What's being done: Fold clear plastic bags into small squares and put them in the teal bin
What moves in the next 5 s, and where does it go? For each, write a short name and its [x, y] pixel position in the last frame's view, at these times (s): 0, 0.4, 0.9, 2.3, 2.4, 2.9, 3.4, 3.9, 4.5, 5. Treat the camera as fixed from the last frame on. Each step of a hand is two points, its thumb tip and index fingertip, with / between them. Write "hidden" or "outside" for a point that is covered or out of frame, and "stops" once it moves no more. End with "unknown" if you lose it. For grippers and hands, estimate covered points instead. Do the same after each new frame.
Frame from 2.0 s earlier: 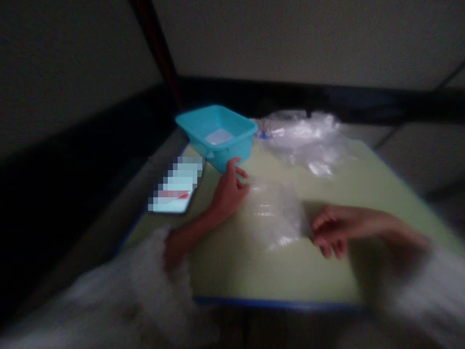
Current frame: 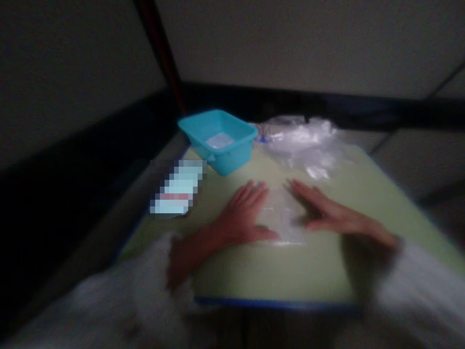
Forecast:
clear plastic bag: [279, 215] [277, 215] [277, 216] [273, 217] [273, 216] [272, 216] [272, 210] [273, 201] stops
left hand: [276, 238]/[269, 192] [286, 231]/[281, 195] [283, 234]/[275, 197] [263, 199]/[262, 206] [263, 199]/[262, 206] [263, 201]/[263, 208] [254, 191]/[255, 199] [252, 186]/[252, 194] [249, 190]/[250, 192] [246, 190]/[247, 192]
right hand: [301, 230]/[290, 185] [271, 228]/[268, 192] [279, 227]/[277, 193] [306, 246]/[312, 253] [307, 245]/[311, 251] [308, 241]/[306, 246] [304, 225]/[301, 229] [294, 192]/[298, 196] [295, 191]/[300, 194] [296, 189]/[301, 192]

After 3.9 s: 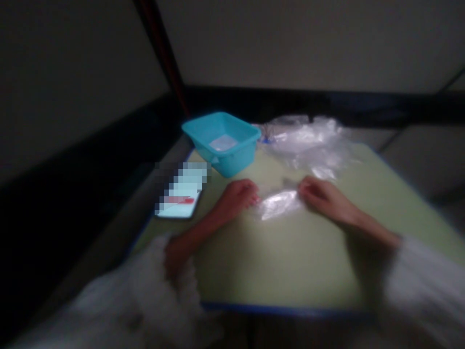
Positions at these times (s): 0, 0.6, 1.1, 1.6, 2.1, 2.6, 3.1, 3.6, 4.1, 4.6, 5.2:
left hand: [256, 188]/[256, 196] [253, 191]/[254, 193] [251, 191]/[252, 193] [268, 183]/[272, 178] [295, 180]/[295, 180] [278, 182]/[278, 178] [277, 188]/[279, 179] [267, 192]/[269, 179] [262, 188]/[262, 180] [261, 183]/[266, 177] [262, 184]/[265, 179]
right hand: [299, 194]/[303, 197] [300, 192]/[305, 195] [302, 190]/[307, 193] [297, 195]/[294, 177] [298, 196]/[295, 172] [297, 195]/[298, 175] [296, 196]/[298, 177] [296, 194]/[301, 178] [298, 195]/[297, 181] [295, 196]/[290, 188] [283, 222]/[275, 194]

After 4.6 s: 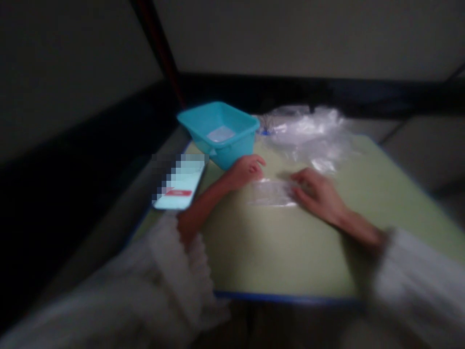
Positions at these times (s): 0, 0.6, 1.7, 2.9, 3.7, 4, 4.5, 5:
left hand: [259, 176]/[264, 170] [260, 176]/[263, 172] [247, 189]/[249, 190] [255, 199]/[253, 191] [257, 201]/[258, 183] [248, 200]/[249, 182] [268, 192]/[274, 181] [279, 203]/[286, 184]
right hand: [293, 188]/[288, 181] [281, 215]/[273, 186] [280, 214]/[279, 184] stops

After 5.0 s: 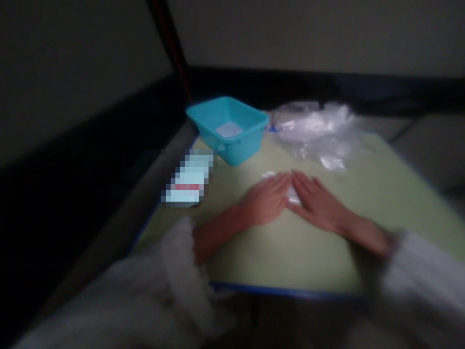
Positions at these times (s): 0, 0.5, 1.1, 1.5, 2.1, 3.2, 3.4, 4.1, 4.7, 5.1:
left hand: [286, 199]/[294, 180] [281, 196]/[279, 176] [268, 205]/[278, 179] [255, 184]/[266, 170] [291, 238]/[300, 206] unknown
right hand: [287, 209]/[289, 179] [289, 208]/[291, 177] [313, 177]/[305, 171] [314, 198]/[306, 196] [323, 216]/[309, 223] [323, 228]/[318, 235] [324, 228]/[313, 233] [328, 216]/[308, 218] [324, 216]/[311, 222] [328, 217]/[312, 222]

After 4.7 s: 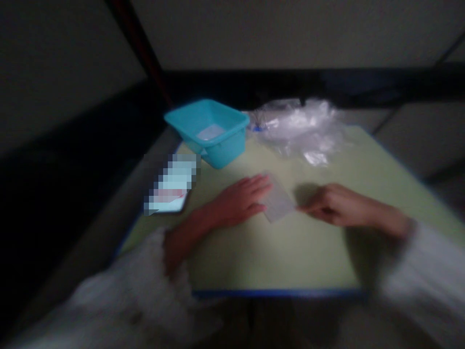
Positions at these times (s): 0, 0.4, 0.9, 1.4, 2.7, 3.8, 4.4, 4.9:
left hand: [266, 209]/[272, 188] [257, 194]/[261, 174] [276, 249]/[290, 214] [273, 248]/[290, 211] [271, 234]/[281, 201] [269, 225]/[265, 183] [266, 227]/[269, 187] [265, 236]/[265, 218]
right hand: [311, 212]/[300, 220] [315, 213]/[300, 220] [318, 213]/[314, 227] [317, 212]/[308, 224] [300, 220]/[303, 226] [282, 221]/[275, 188] [295, 218]/[280, 209] [298, 230]/[299, 234]

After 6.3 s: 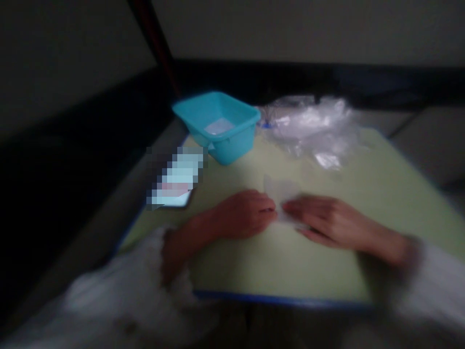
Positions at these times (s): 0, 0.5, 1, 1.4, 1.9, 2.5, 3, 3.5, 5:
left hand: [270, 221]/[270, 221] [270, 209]/[269, 209] [265, 197]/[264, 201] [262, 196]/[262, 178] [263, 194]/[263, 178] [278, 220]/[280, 191] [277, 223]/[280, 192] [281, 231]/[290, 204] [277, 228]/[278, 193]
right hand: [300, 233]/[286, 220] [300, 211]/[298, 215] [293, 192]/[300, 196] [302, 185]/[302, 177] [277, 225]/[275, 190] [279, 232]/[277, 188] [285, 229]/[281, 188] [297, 216]/[283, 198] [289, 231]/[281, 190]

